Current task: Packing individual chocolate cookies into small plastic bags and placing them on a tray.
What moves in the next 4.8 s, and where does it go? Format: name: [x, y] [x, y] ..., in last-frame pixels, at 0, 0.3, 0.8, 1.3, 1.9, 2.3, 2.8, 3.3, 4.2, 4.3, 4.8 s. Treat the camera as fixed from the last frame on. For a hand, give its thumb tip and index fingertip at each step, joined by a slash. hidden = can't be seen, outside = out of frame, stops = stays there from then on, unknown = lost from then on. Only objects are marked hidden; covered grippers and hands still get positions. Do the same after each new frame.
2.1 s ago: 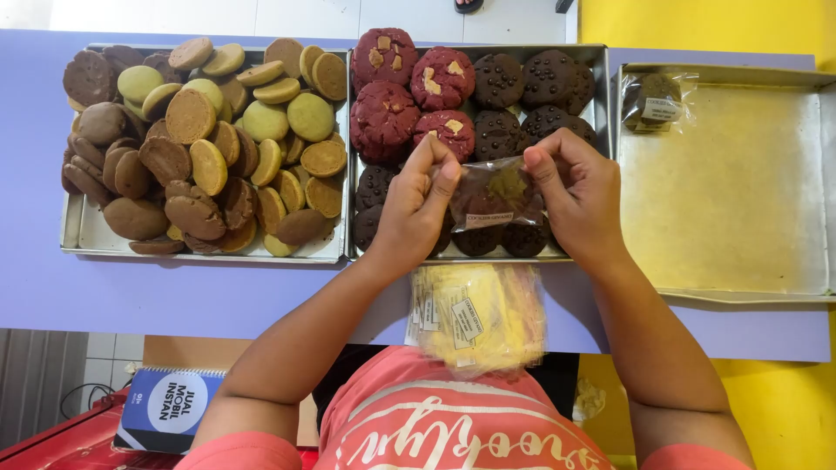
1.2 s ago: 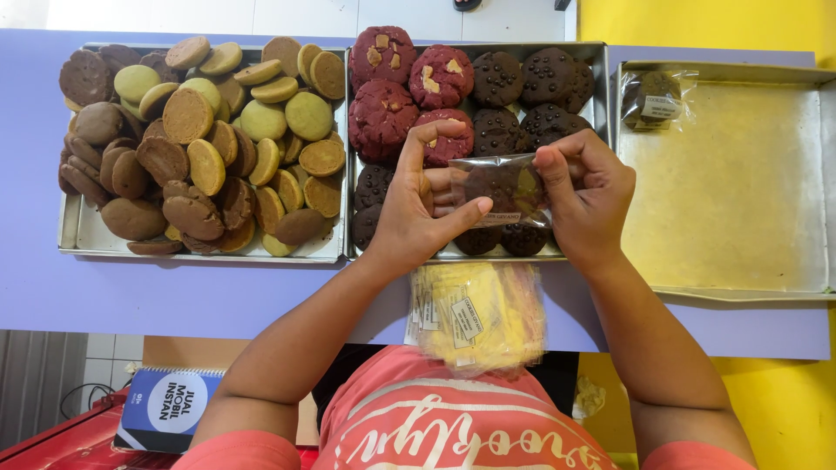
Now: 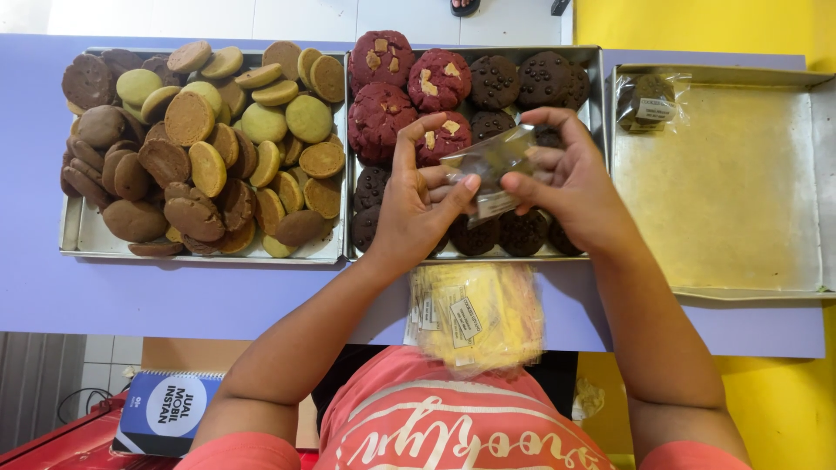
bagged chocolate cookie: [496, 170] [712, 72] [659, 147] [650, 156] [642, 159] stops
clear plastic bag with label: hidden hidden hidden hidden hidden hidden hidden [477, 300] [477, 254] [478, 255] [467, 182]
left hand: [474, 178]/[444, 121] [479, 193]/[481, 184] outside/[443, 453] [461, 313]/[461, 306] [487, 323]/[503, 311] [467, 295]/[480, 282] [429, 319]/[482, 288] [474, 275]/[475, 266] [463, 218]/[452, 222] [459, 219]/[450, 225] [422, 159]/[419, 130]
right hand: [502, 182]/[526, 117] [726, 71]/[792, 41] [674, 143]/[710, 105] [665, 153]/[699, 118] [669, 144]/[710, 125] [664, 120]/[709, 78] [522, 170]/[531, 124] [521, 159]/[528, 119] [494, 268]/[485, 247] [498, 283]/[497, 275] [496, 292]/[482, 285]

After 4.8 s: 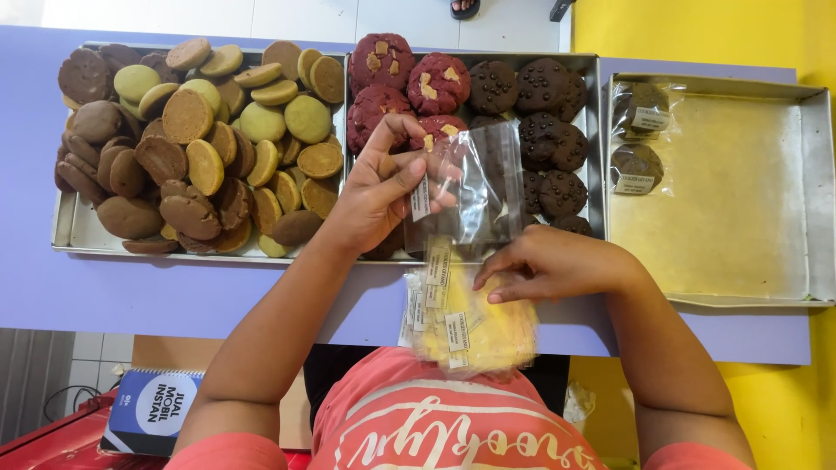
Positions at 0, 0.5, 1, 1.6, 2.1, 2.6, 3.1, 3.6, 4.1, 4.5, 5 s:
clear plastic bag with label: [465, 187] [478, 183] [477, 204] [477, 199] [482, 209] [498, 189] [499, 187] [495, 189] [489, 202] [488, 203] [483, 192]
left hand: [421, 164]/[419, 135] [462, 199]/[464, 178] [467, 201]/[463, 148] [457, 182]/[444, 193] [458, 186]/[457, 201] [454, 180]/[435, 122] [473, 216]/[486, 155] [474, 223]/[484, 148] [473, 202]/[483, 191] [445, 197]/[484, 217] [487, 216]/[496, 181]
right hand: [491, 297]/[477, 289] [603, 149]/[528, 178] [515, 185]/[525, 177] [514, 193]/[515, 199] [534, 217]/[488, 197] [512, 198]/[491, 191] [507, 202]/[483, 187] [508, 201]/[478, 185] [507, 210]/[494, 205] [506, 215]/[498, 193] [491, 216]/[482, 194]

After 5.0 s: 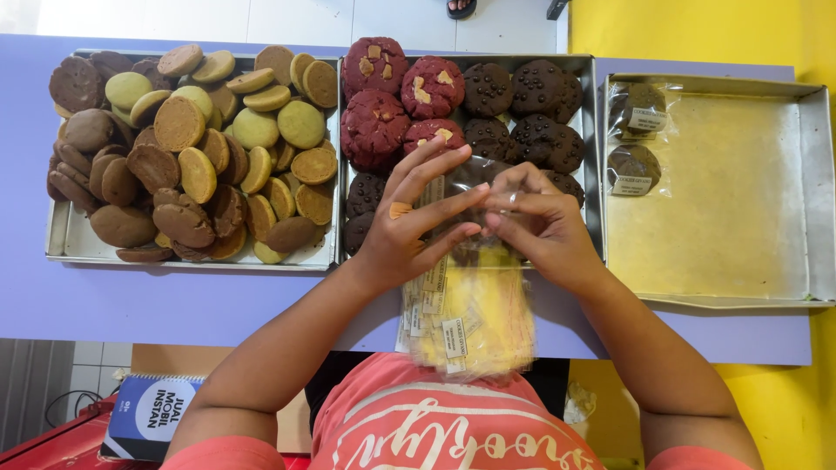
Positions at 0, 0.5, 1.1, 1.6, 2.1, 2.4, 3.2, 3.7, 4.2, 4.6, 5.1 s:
clear plastic bag with label: [477, 198] [466, 192] [456, 181] [457, 183] [456, 183] [456, 185] [455, 182] [458, 189] [455, 190] [458, 193] [459, 195]
chocolate chip cookie: hidden [552, 195] [558, 194] [551, 198] [548, 177] [539, 167] [536, 164] [502, 184] [496, 187] [491, 195] [480, 198]
left hand: [481, 223]/[490, 188] [454, 193]/[457, 184] [431, 182]/[436, 174] [437, 184]/[439, 173] [441, 183]/[444, 169] [436, 183]/[441, 172] [448, 186]/[450, 171] [456, 193]/[459, 178] [457, 196]/[463, 182] stops
right hand: [485, 221]/[477, 199] [555, 162]/[549, 150] [541, 209]/[584, 176] [536, 217]/[577, 172] [538, 208]/[568, 144] [566, 167]/[542, 141] [545, 172]/[563, 136] [513, 191]/[523, 162] [515, 189]/[517, 163] [513, 198]/[517, 173] [503, 204]/[513, 178]

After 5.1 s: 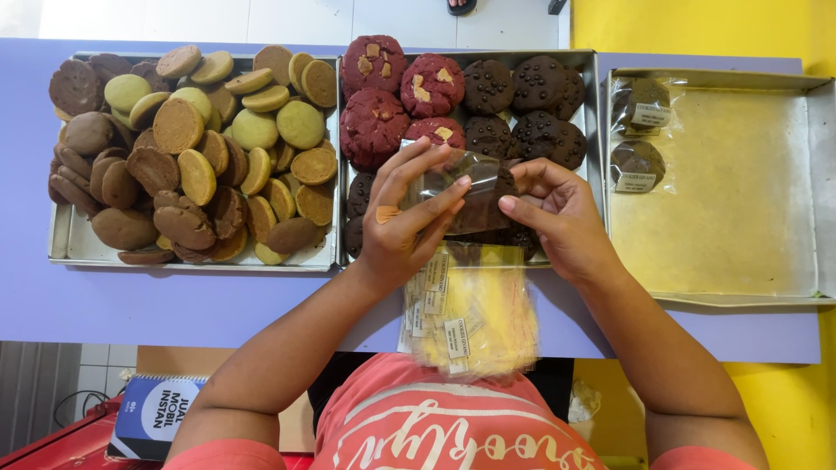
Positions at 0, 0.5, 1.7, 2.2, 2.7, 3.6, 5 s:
clear plastic bag with label: [460, 195] [463, 189] [474, 189] [467, 190] [471, 198] [480, 204] [537, 168]
chocolate chip cookie: [481, 197] [475, 197] [480, 192] [471, 193] [466, 203] [469, 205] [537, 183]
left hand: [459, 197]/[469, 182] [439, 188]/[395, 127] [483, 221]/[466, 142] [487, 232]/[463, 138] [466, 222]/[425, 125] [461, 198]/[483, 179] [458, 195]/[451, 179]
right hand: [505, 203]/[514, 176] [503, 199]/[512, 172] [506, 191]/[514, 165] [497, 193]/[500, 173] [496, 196]/[503, 180] [523, 189]/[511, 181] [574, 154]/[580, 149]

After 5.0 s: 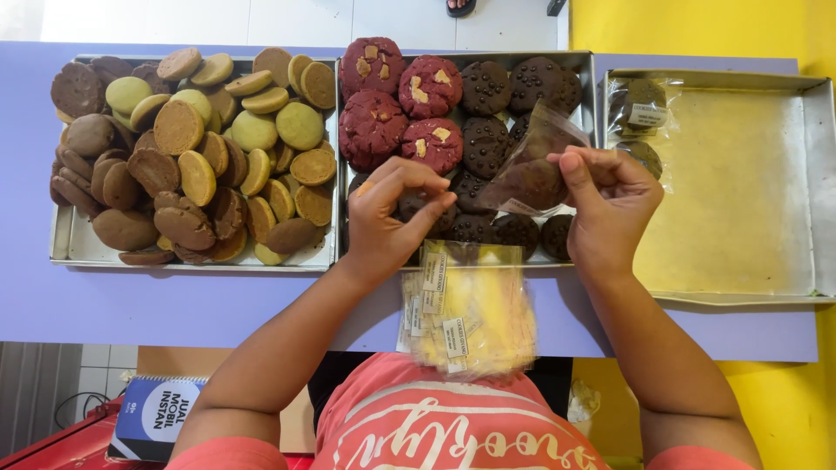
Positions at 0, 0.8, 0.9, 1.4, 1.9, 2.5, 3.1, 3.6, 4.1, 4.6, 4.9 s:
clear plastic bag with label: [533, 167] [475, 220] [475, 220] [473, 226] [478, 220] [478, 202] [476, 202] [479, 203] [483, 193] [483, 196] [485, 182]
chocolate chip cookie: [533, 183] [477, 228] [476, 227] [473, 232] [478, 227] [478, 210] [476, 210] [479, 207] [481, 199] [483, 198] [485, 191]
left hand: [455, 194]/[447, 179] [463, 205]/[476, 194] [454, 198]/[471, 196] [464, 205]/[472, 198] [448, 191]/[471, 189] [453, 200]/[437, 134] [451, 195]/[437, 131] [455, 198]/[420, 191] [441, 190]/[457, 193] [448, 195]/[456, 180] [450, 197]/[454, 177]
right hand: [570, 154]/[576, 148] [495, 209]/[508, 203] [494, 211]/[513, 192] [487, 217]/[518, 183] [519, 192]/[559, 172] [576, 153]/[576, 159] [512, 214]/[552, 158] [511, 198]/[510, 205] [508, 199]/[517, 185] [509, 199]/[522, 183] [515, 192]/[526, 181]

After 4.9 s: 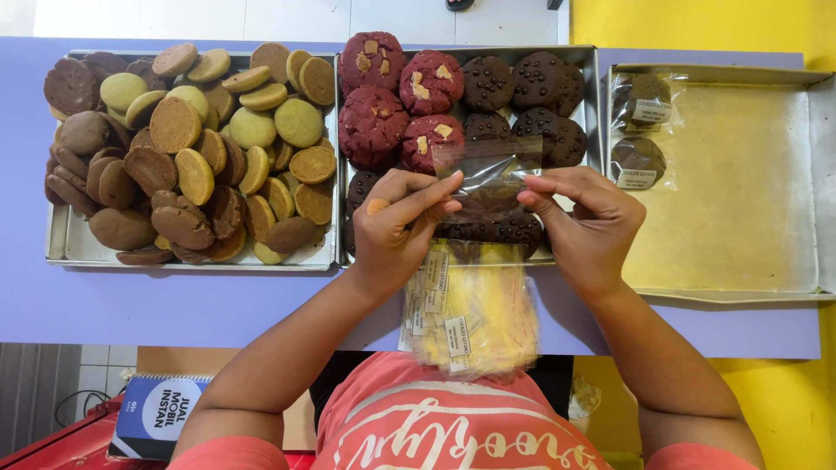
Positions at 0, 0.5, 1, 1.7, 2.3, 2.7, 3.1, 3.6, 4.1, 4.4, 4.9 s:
clear plastic bag with label: [489, 180] [486, 187] [488, 213] [498, 217] [489, 206] [706, 88] [737, 109] [705, 108] stops
chocolate chip cookie: [489, 189] [487, 193] [488, 215] [498, 218] [491, 206] [710, 82] [737, 109] [705, 108] stops
left hand: [453, 196]/[458, 176] [457, 196]/[462, 182] [459, 199]/[460, 201] [495, 245]/[493, 220] [483, 225]/[469, 217] [481, 231]/[484, 216] [481, 235]/[487, 227] [483, 234]/[487, 227] [492, 277]/[472, 232] [481, 277]/[469, 239] [483, 276]/[475, 253]
right hand: [519, 190]/[531, 180] [517, 184]/[523, 183] [523, 184]/[529, 192] [546, 176]/[539, 177] [490, 221]/[500, 200] [724, 108]/[706, 89] [749, 97]/[751, 103] [719, 100]/[742, 98] [707, 64]/[745, 38] [504, 182]/[514, 152] [519, 174]/[523, 155]

